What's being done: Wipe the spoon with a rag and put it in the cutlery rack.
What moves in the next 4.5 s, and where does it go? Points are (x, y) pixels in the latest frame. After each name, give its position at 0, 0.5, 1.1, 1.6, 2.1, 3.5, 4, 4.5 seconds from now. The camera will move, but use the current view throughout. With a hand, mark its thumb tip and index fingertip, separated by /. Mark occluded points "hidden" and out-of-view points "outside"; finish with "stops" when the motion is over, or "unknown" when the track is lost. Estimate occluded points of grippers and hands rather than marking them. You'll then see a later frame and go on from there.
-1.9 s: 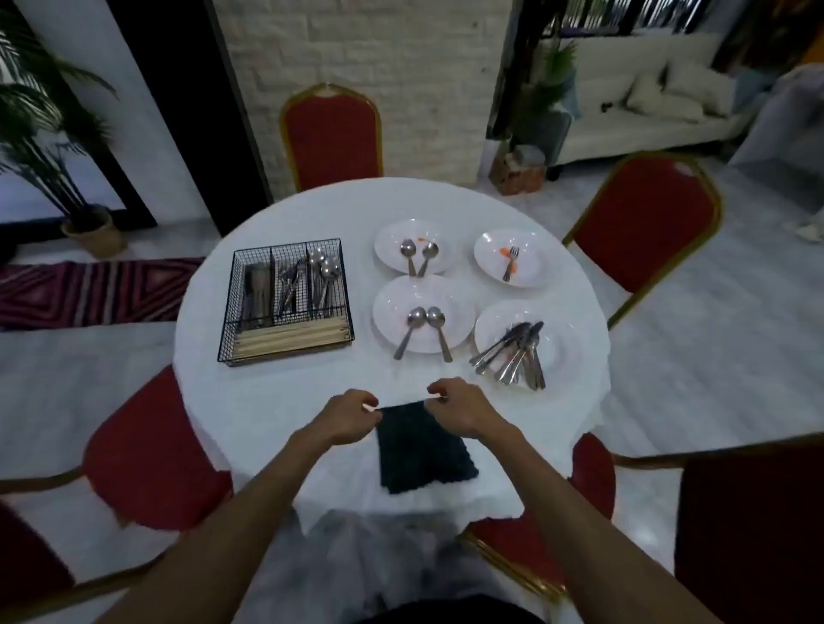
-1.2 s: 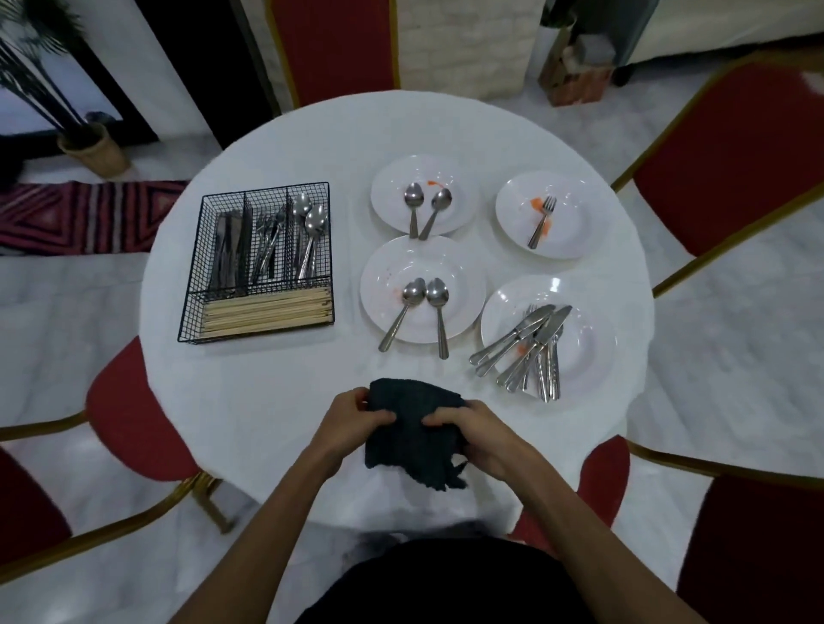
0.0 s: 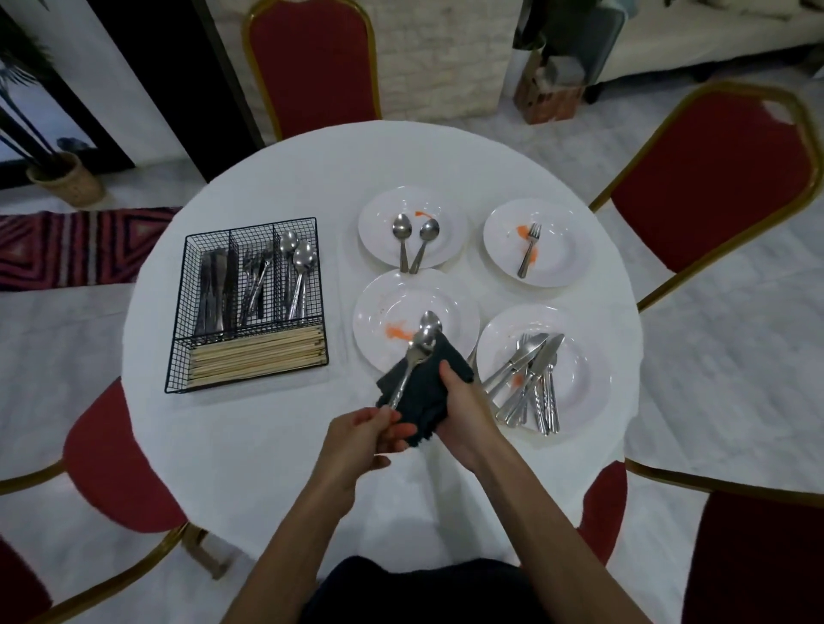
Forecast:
dark green rag: (425, 386) (405, 420) (414, 400) (379, 383) (400, 475) (296, 418) (350, 412) (411, 416)
metal spoon: (412, 363) (383, 360) (385, 362) (390, 388) (339, 433) (268, 335) (291, 275) hidden
left hand: (387, 410)/(399, 418) (364, 382)/(373, 398) (359, 389)/(367, 398) (372, 444)/(370, 463) (298, 411)/(288, 429) (278, 339)/(281, 342) (296, 286)/(290, 292) (384, 397)/(372, 406)
right hand: (441, 366)/(420, 368) (431, 395)/(418, 398) (446, 368)/(422, 379) (400, 371)/(379, 365) (389, 450)/(375, 436) (299, 384)/(296, 390) (361, 380)/(352, 389) (437, 387)/(419, 389)

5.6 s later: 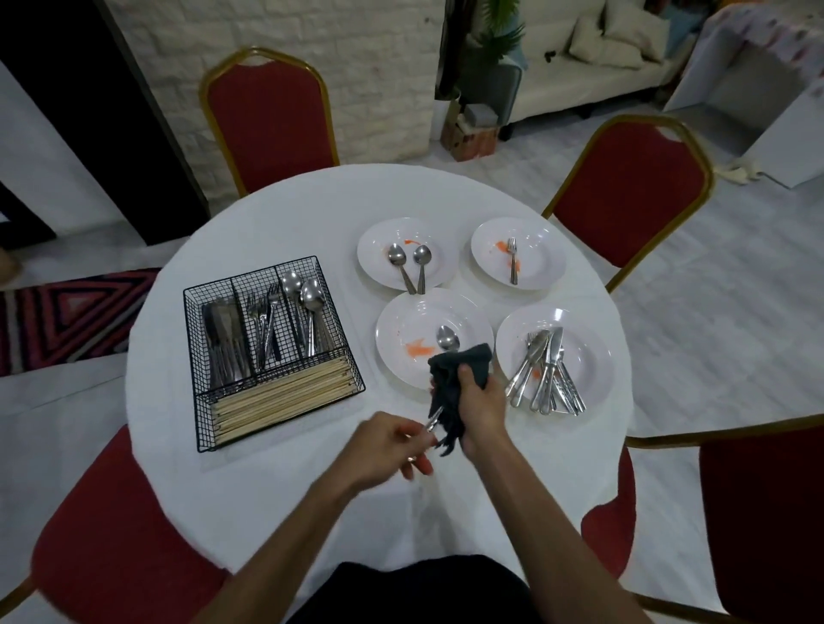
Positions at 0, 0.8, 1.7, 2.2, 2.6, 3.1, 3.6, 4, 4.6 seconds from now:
dark green rag: (453, 389) (395, 399) (433, 376) (504, 384) (523, 375) (484, 340) (484, 323) (451, 322) (381, 342)
metal spoon: (435, 418) (370, 361) (310, 306) hidden hidden hidden hidden hidden hidden
metal spoon: (451, 345) (451, 345) (451, 345) (454, 348) (472, 351) (489, 347) (455, 321) (475, 347) (357, 308)
left hand: (433, 433)/(435, 449) (379, 369)/(384, 376) (332, 304)/(331, 306) (468, 378)/(455, 374) (474, 379)/(467, 386) (489, 365)/(491, 369) (428, 337)/(429, 342) (412, 322)/(419, 329) (356, 317)/(360, 320)
right hand: (456, 368)/(450, 369) (390, 370)/(381, 381) (431, 348)/(422, 358) (512, 350)/(498, 359) (530, 339)/(514, 346) (482, 322)/(475, 321) (465, 311)/(466, 313) (440, 307)/(436, 314) (367, 315)/(359, 323)

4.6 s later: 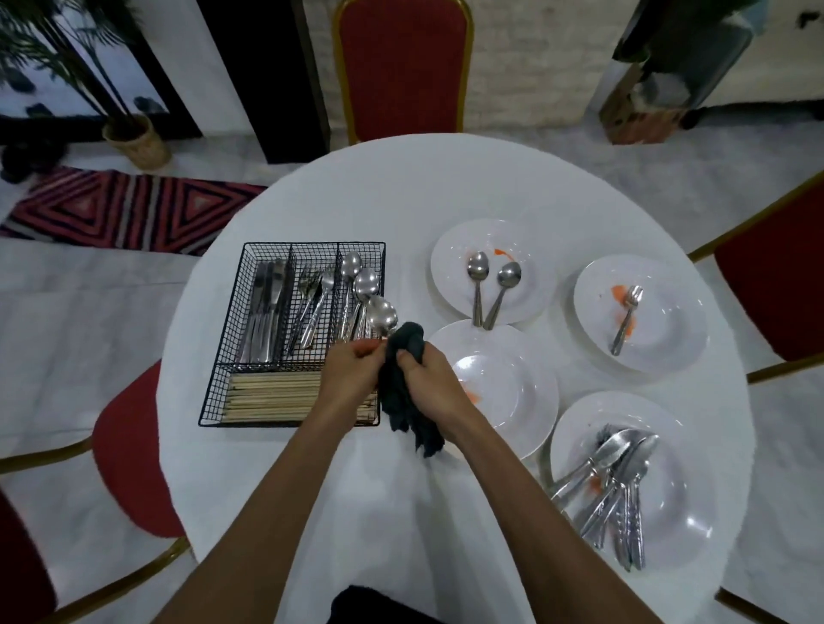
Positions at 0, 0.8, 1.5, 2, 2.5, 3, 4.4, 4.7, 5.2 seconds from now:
dark green rag: (404, 386) (430, 377) (530, 381) (522, 375) (504, 382) (485, 377) (456, 409) (512, 402) (572, 414)
metal spoon: (388, 340) (353, 307) hidden hidden hidden hidden hidden hidden hidden
metal spoon: (478, 284) (478, 284) (479, 292) (490, 390) (461, 365) (491, 417) (355, 302) hidden hidden
metal spoon: (502, 292) (502, 292) (502, 292) (502, 292) (502, 292) (502, 292) (502, 292) (493, 287) (509, 313)
left hand: (388, 344)/(391, 349) (354, 286)/(346, 288) (474, 301)/(467, 309) (493, 393)/(493, 403) (440, 362)/(436, 371) (427, 363)/(436, 384) (374, 300)/(377, 298) (487, 306)/(476, 313) (511, 341)/(513, 353)
right hand: (399, 349)/(388, 353) (427, 343)/(419, 351) (546, 341)/(525, 353) (514, 349)/(510, 347) (486, 364)/(489, 363) (483, 340)/(474, 362) (451, 377)/(440, 392) (520, 362)/(505, 377) (605, 376)/(563, 384)

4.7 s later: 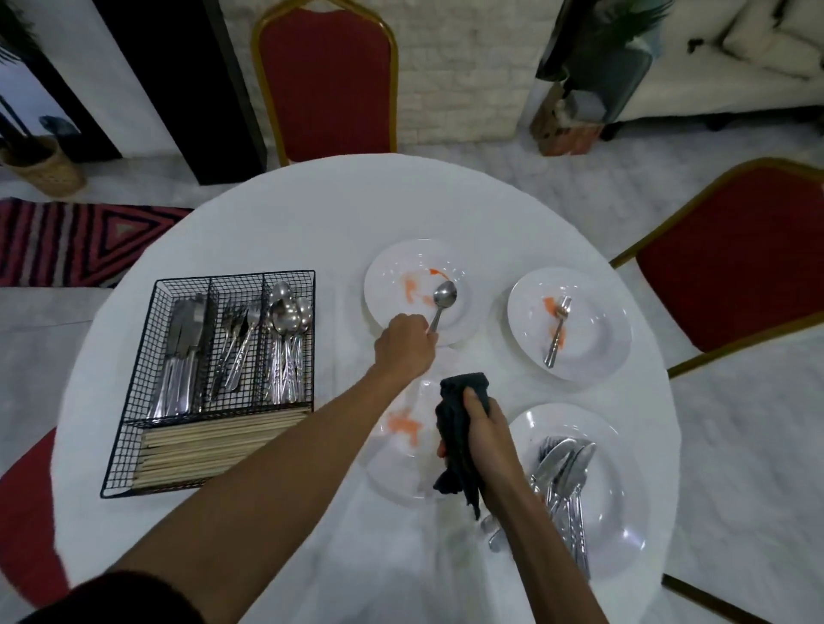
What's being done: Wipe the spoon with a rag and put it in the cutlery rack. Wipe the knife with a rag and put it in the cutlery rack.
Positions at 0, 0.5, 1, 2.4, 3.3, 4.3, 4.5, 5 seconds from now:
dark green rag: (460, 435) (519, 442) (475, 449) (385, 473) (515, 507) (623, 580) (567, 553) (452, 488)
metal spoon: (439, 309) (454, 337) (428, 438) (340, 380) hidden hidden hidden hidden
metal table knives: (546, 473) (546, 473) (546, 473) (546, 473) (546, 473) (548, 497) (580, 499) (463, 482)
left hand: (431, 331)/(422, 339) (455, 369)/(458, 382) (400, 477)/(400, 482) (353, 396)/(357, 413) (479, 481)/(477, 486) (526, 538)/(516, 555) (554, 567)/(552, 586) (455, 557)/(463, 574)
right hand: (465, 392)/(452, 407) (548, 401)/(509, 410) (460, 415)/(456, 410) (372, 425)/(358, 435) (524, 460)/(505, 468) (651, 533)/(612, 547) (599, 509)/(568, 509) (481, 443)/(454, 451)

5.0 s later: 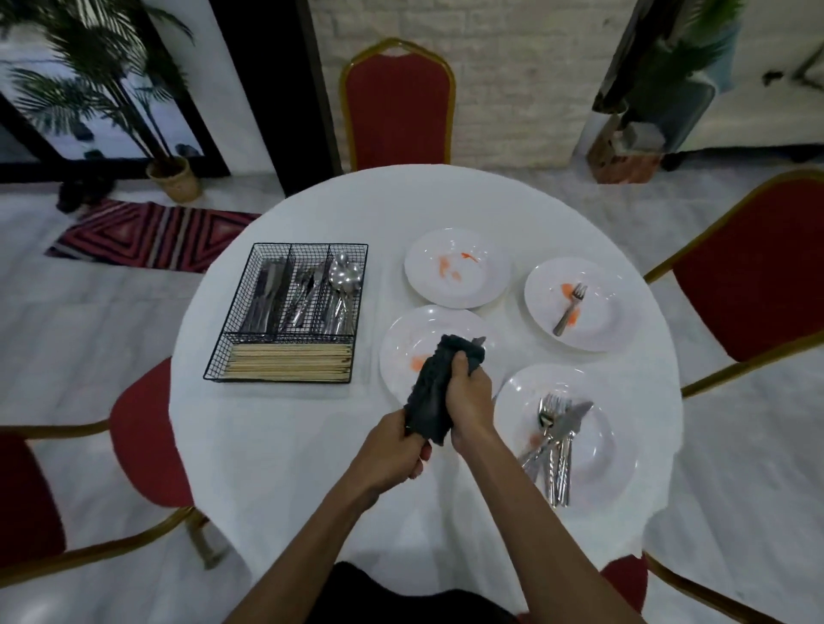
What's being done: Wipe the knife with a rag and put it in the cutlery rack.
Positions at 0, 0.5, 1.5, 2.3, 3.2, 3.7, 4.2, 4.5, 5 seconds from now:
dark green rag: (436, 387) (368, 369) (323, 372) (500, 461) (575, 475) (513, 400) (438, 379) (450, 357) (356, 375)
metal table knives: (445, 383) (334, 347) (218, 274) hidden hidden hidden hidden hidden hidden
pair of metal table knives: (555, 435) (555, 435) (555, 435) (555, 435) (554, 420) (503, 412) (434, 387) (417, 374) (351, 339)
left hand: (429, 421)/(434, 438) (350, 401)/(359, 392) (253, 307)/(249, 318) (480, 442)/(480, 462) (531, 455)/(528, 467) (491, 449)/(494, 456) (415, 425)/(427, 427) (380, 416)/(388, 426) (299, 349)/(312, 368)
right hand: (461, 354)/(442, 362) (381, 341)/(378, 348) (330, 333)/(325, 344) (523, 427)/(519, 432) (624, 454)/(590, 457) (538, 379)/(524, 386) (466, 352)/(453, 359) (477, 332)/(462, 342) (352, 337)/(340, 356)

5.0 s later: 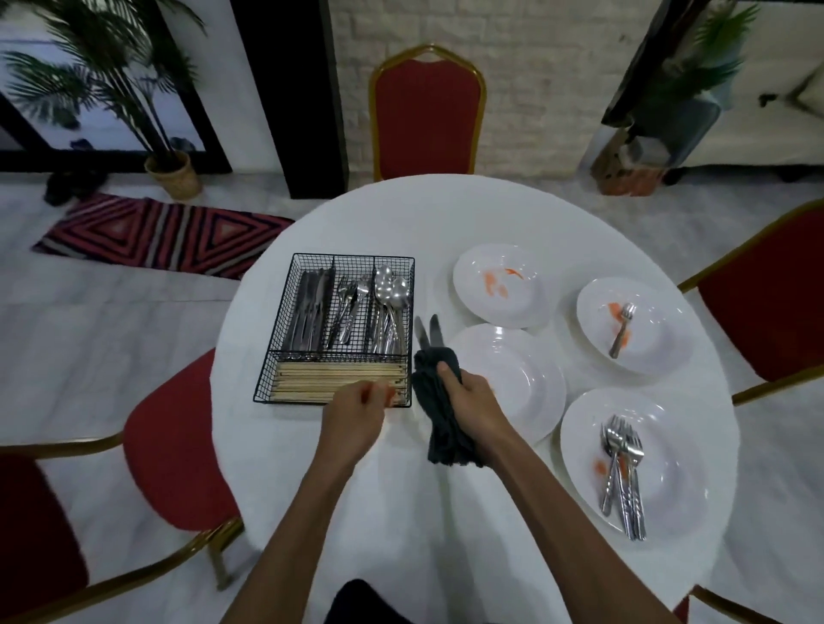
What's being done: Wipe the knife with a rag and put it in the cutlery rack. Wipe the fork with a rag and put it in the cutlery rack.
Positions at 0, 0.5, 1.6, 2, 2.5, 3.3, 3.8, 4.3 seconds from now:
dark green rag: (443, 405) (362, 427) (457, 423) (618, 528) (699, 574) (635, 472) (565, 459) (562, 419)
pair of metal table knives: (436, 367) (328, 350) (303, 305) hidden hidden hidden hidden hidden
pair of metal forks: (613, 463) (613, 463) (613, 463) (613, 463) (616, 457) (632, 475) (565, 450) (561, 418)
left hand: (385, 378)/(399, 398) (339, 342)/(344, 360) (406, 371)/(415, 366) (577, 482)/(590, 491) (626, 488)/(604, 487) (643, 498)/(648, 513) (573, 477)/(576, 480) (531, 460)/(534, 476)
right hand: (439, 364)/(422, 384) (349, 380)/(335, 389) (464, 381)/(456, 391) (627, 481)/(616, 487) (708, 525)/(695, 534) (641, 443)/(627, 441) (571, 428)/(549, 433) (580, 389)/(557, 395)

